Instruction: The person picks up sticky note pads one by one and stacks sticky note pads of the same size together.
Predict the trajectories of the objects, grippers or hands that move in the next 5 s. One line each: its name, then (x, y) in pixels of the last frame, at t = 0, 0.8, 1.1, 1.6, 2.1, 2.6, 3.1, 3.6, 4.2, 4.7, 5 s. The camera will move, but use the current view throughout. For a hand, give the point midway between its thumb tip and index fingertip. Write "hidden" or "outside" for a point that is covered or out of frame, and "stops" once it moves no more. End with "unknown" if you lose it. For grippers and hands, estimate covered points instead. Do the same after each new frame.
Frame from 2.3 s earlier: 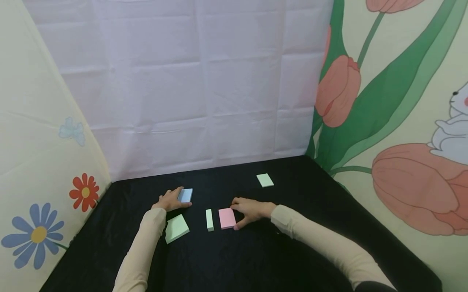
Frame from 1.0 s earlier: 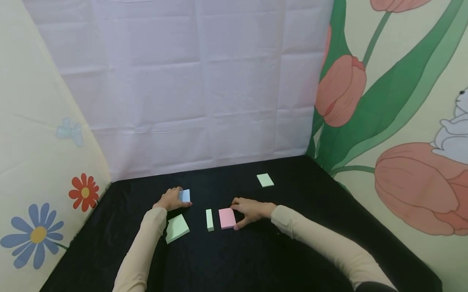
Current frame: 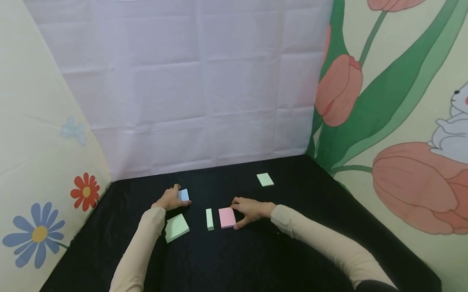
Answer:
blue sticky note pad: (183, 195) (183, 193) (184, 193) (185, 195) (187, 195) (190, 197) (193, 198) (198, 200) (201, 201) (206, 201) (209, 203)
left hand: (194, 194) (194, 192) (195, 192) (197, 196) (198, 195) (202, 198) (205, 198) (211, 199) (213, 200) (219, 200) (223, 203)

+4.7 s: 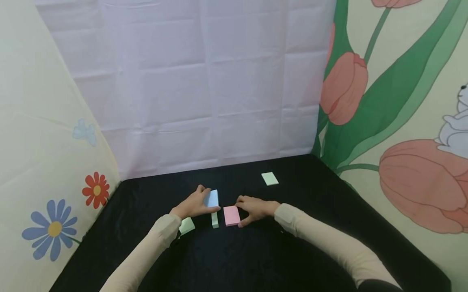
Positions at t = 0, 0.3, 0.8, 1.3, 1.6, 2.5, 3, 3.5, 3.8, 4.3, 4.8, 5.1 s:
blue sticky note pad: (211, 200) (214, 201) (220, 204) (226, 206) (229, 207) (232, 212) stops
left hand: (225, 199) (228, 201) (234, 204) (240, 207) (242, 208) (245, 214) (245, 214) (240, 214) (241, 214) (237, 216) stops

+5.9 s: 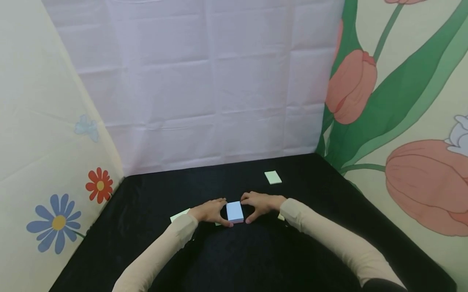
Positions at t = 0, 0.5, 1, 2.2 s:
right hand: (252, 214) (254, 212) (259, 206) (263, 192)

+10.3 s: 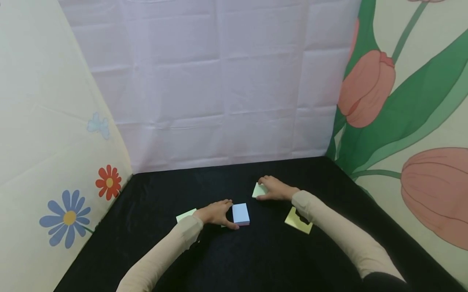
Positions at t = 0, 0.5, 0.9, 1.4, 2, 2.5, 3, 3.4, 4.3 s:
small light green rectangular sticky note pad: (260, 191) (255, 195) (249, 198) (243, 205) (242, 212) stops
right hand: (267, 192) (261, 196) (256, 200) (250, 207) (248, 213) (247, 215) (246, 215) (246, 215) (251, 208)

